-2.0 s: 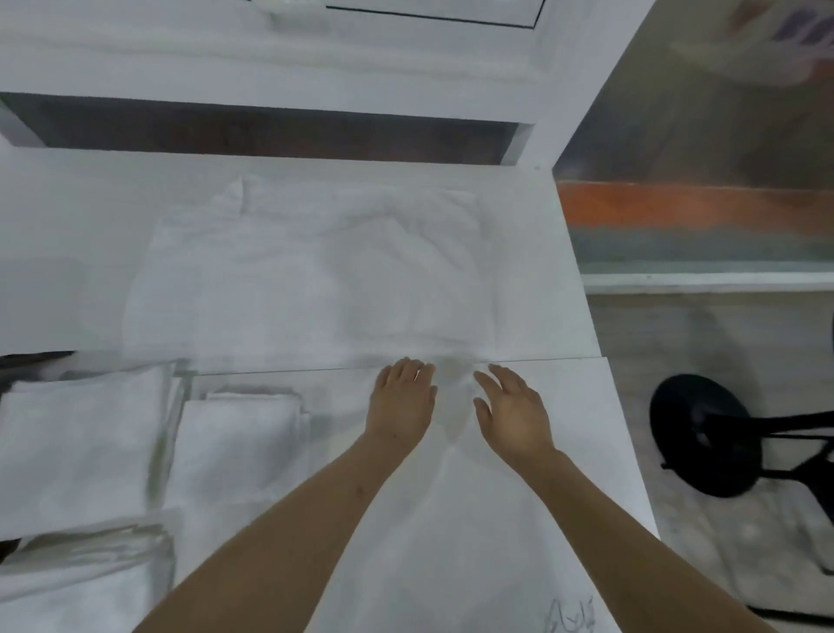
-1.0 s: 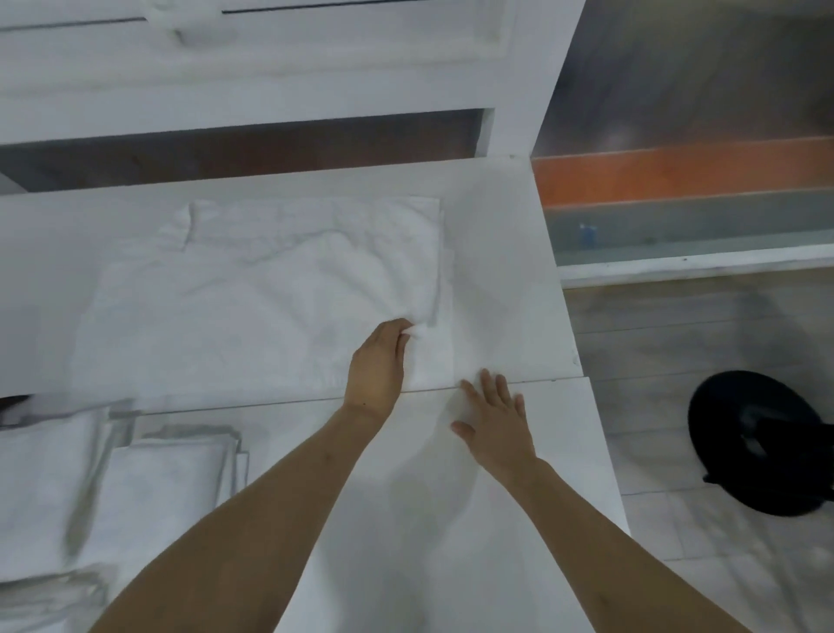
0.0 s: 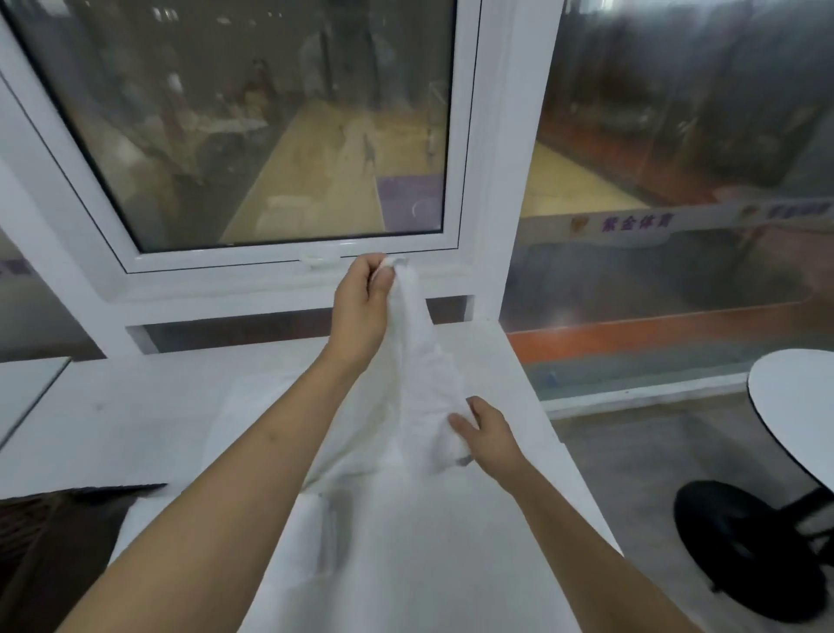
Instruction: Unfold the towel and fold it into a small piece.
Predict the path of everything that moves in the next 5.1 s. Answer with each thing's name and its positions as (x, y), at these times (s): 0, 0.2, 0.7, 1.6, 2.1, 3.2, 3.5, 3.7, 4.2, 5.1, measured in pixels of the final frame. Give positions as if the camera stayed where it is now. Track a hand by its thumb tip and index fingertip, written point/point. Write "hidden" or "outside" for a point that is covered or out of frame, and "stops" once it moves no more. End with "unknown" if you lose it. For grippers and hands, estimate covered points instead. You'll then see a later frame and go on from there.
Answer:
white towel: (397, 398) (393, 397) (437, 410) (461, 393) (508, 596) (497, 631) (486, 626) (481, 619) (469, 608) (467, 560)
left hand: (385, 268)/(393, 271) (361, 248)/(370, 252) (328, 243)/(333, 251) (328, 323)/(343, 324) outside (382, 599)/(393, 616) (376, 551)/(380, 570) (372, 533)/(378, 548) (391, 574)/(391, 555) outside
right hand: (453, 414)/(455, 419) (487, 384)/(485, 383) (533, 334)/(527, 335) (630, 359)/(633, 367) outside (572, 539)/(580, 543) (529, 501)/(533, 501) (514, 482)/(517, 483) (541, 557)/(533, 540) (584, 623)/(576, 620)

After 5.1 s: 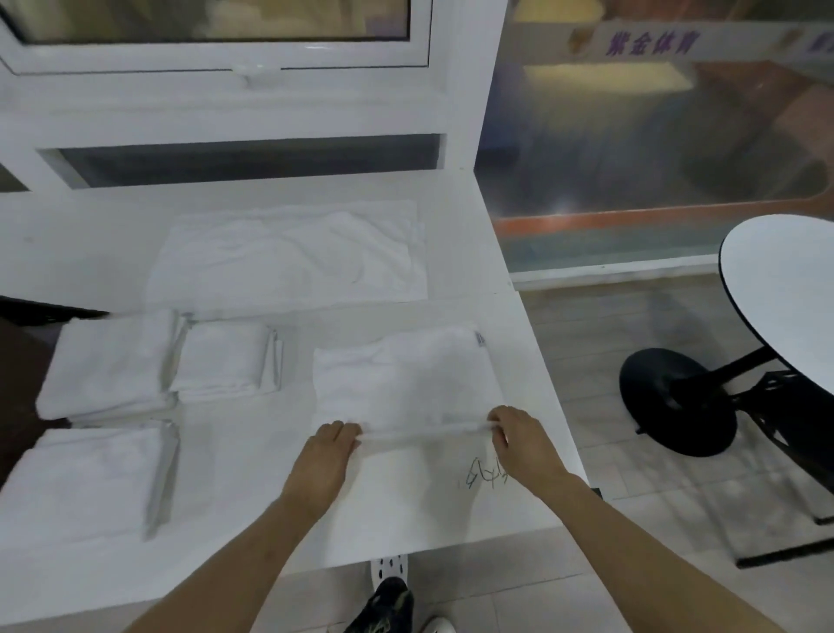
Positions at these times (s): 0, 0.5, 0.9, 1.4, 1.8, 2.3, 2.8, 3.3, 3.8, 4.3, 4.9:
white towel: (407, 385) (410, 342) (398, 247) (408, 374) (411, 414) (397, 392) (399, 400) (396, 422) (401, 417) (387, 341) (378, 237)
left hand: (351, 443)/(356, 435) (319, 274)/(312, 266) (270, 188)/(275, 191) (316, 413)/(311, 411) (319, 439)/(324, 440) (313, 362)/(321, 361) (352, 411)/(355, 402) (359, 398)/(352, 377) (376, 364)/(371, 369) (361, 306)/(366, 295) (336, 195)/(336, 199)
right hand: (498, 425)/(491, 424) (518, 261)/(517, 266) (515, 183)/(512, 190) (498, 389)/(504, 399) (500, 418)/(503, 426) (478, 348)/(478, 353) (420, 398)/(404, 370) (423, 419)/(422, 390) (415, 360)/(428, 353) (409, 302)/(404, 312) (422, 223)/(425, 206)

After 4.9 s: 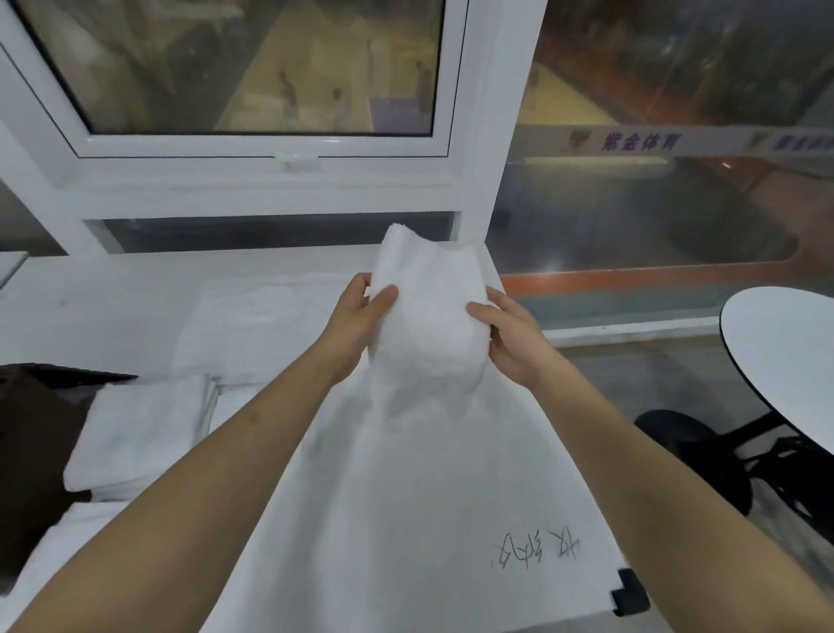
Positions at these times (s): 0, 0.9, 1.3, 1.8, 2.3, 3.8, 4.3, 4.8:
white towel: (427, 320) (437, 441) (435, 474) (427, 461) (436, 465) (361, 507) (237, 483) (145, 435)
left hand: (395, 285)/(391, 287) (393, 479)/(385, 475) (399, 521)/(397, 513) (389, 444)/(385, 451) (426, 454)/(420, 430) (321, 516)/(299, 509) (170, 489)/(158, 485) (91, 458)/(93, 460)
right hand: (468, 308)/(468, 291) (472, 469)/(467, 451) (475, 505)/(474, 496) (461, 444)/(468, 452) (466, 450)/(471, 446) (396, 489)/(389, 463) (262, 460)/(262, 435) (151, 389)/(138, 381)

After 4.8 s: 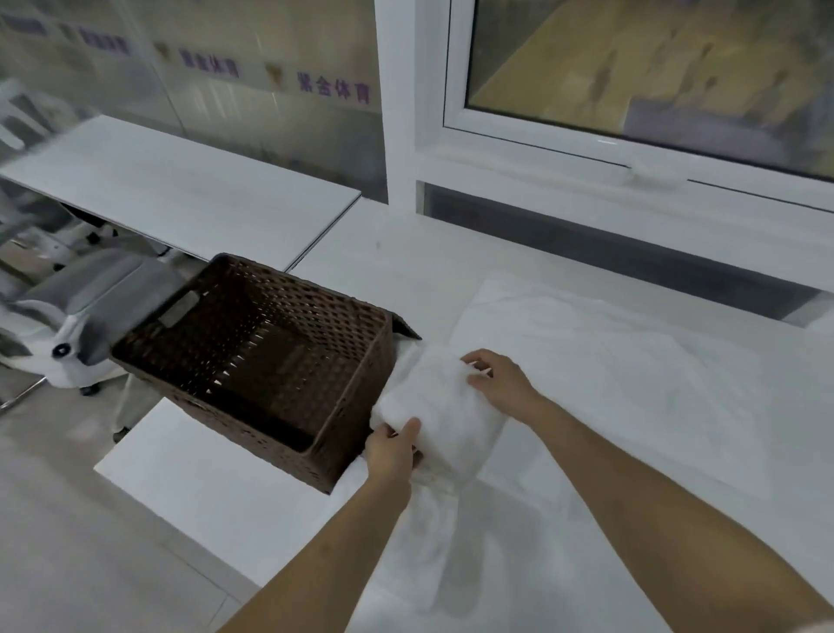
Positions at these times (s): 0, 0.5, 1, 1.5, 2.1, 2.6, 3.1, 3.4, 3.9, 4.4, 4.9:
white towel: (440, 411) (429, 398) (431, 404) (434, 396) stops
white towel: (612, 378) (612, 378) (612, 378) (612, 378) (612, 378) (612, 378) (649, 365) (695, 370) outside outside outside
left hand: (416, 422)/(412, 421) (404, 431)/(403, 417) (438, 416)/(438, 387) (458, 414)/(457, 387) (684, 469)/(679, 444) (716, 465)/(721, 450) (767, 439)/(762, 444) (828, 411)/(817, 405) outside outside outside
right hand: (471, 379)/(463, 365) (461, 384)/(459, 365) (457, 421)/(464, 387) (507, 415)/(511, 391) (749, 521)/(754, 503) (770, 524)/(777, 492) (768, 522)/(776, 491) (803, 487)/(826, 464) outside outside outside

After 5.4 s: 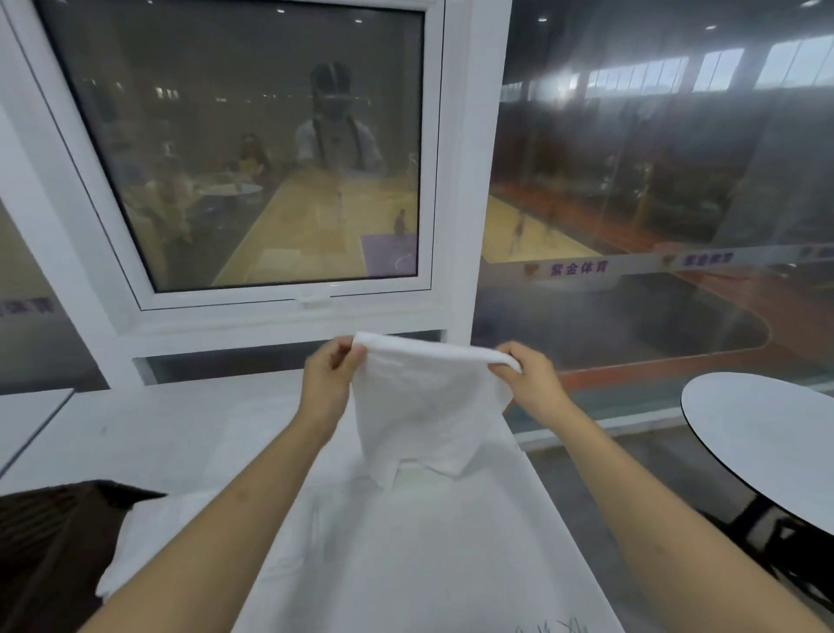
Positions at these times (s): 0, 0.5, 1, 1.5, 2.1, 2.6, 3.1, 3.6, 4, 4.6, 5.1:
white towel: (424, 405) (467, 591) (463, 609) (437, 560) (430, 554) (434, 550) (437, 556) (443, 572) (438, 564) (432, 573) (428, 574)
left hand: (363, 349)/(369, 352) (400, 604)/(412, 609) (388, 600)/(398, 599) (374, 527)/(379, 523) (362, 506)/(358, 495) (410, 594)/(411, 593) outside (383, 564)/(392, 562) (386, 523)/(389, 522) (411, 580)/(407, 569) (397, 561)/(379, 533)
right hand: (493, 368)/(493, 369) (548, 580)/(549, 581) (527, 567)/(521, 553) (489, 501)/(480, 480) (464, 479)/(456, 462) (484, 570)/(478, 565) (505, 603)/(495, 599) (494, 548)/(493, 547) (478, 516)/(478, 516) (446, 561)/(433, 542) (454, 568)/(453, 547)

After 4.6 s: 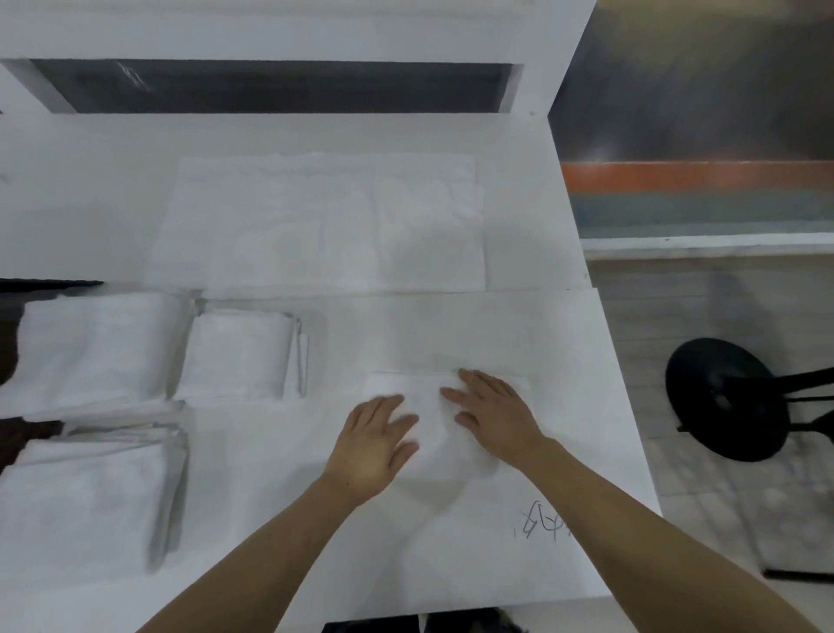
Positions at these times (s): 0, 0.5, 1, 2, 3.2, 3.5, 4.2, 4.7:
white towel: (440, 424) (436, 425) (453, 420) (446, 421) (445, 409) (445, 442) (293, 558) (32, 549)
left hand: (412, 439)/(410, 419) (397, 413)/(377, 376) (439, 391)/(435, 388) (401, 465)/(406, 454) (429, 419)/(408, 382) (430, 463)/(410, 425) (244, 584)/(228, 532) outside
right hand: (461, 415)/(448, 390) (470, 428)/(472, 400) (477, 381)/(488, 362) (487, 456)/(483, 446) (466, 421)/(467, 386) (469, 460)/(468, 427) (328, 568)/(322, 519) (49, 573)/(64, 520)

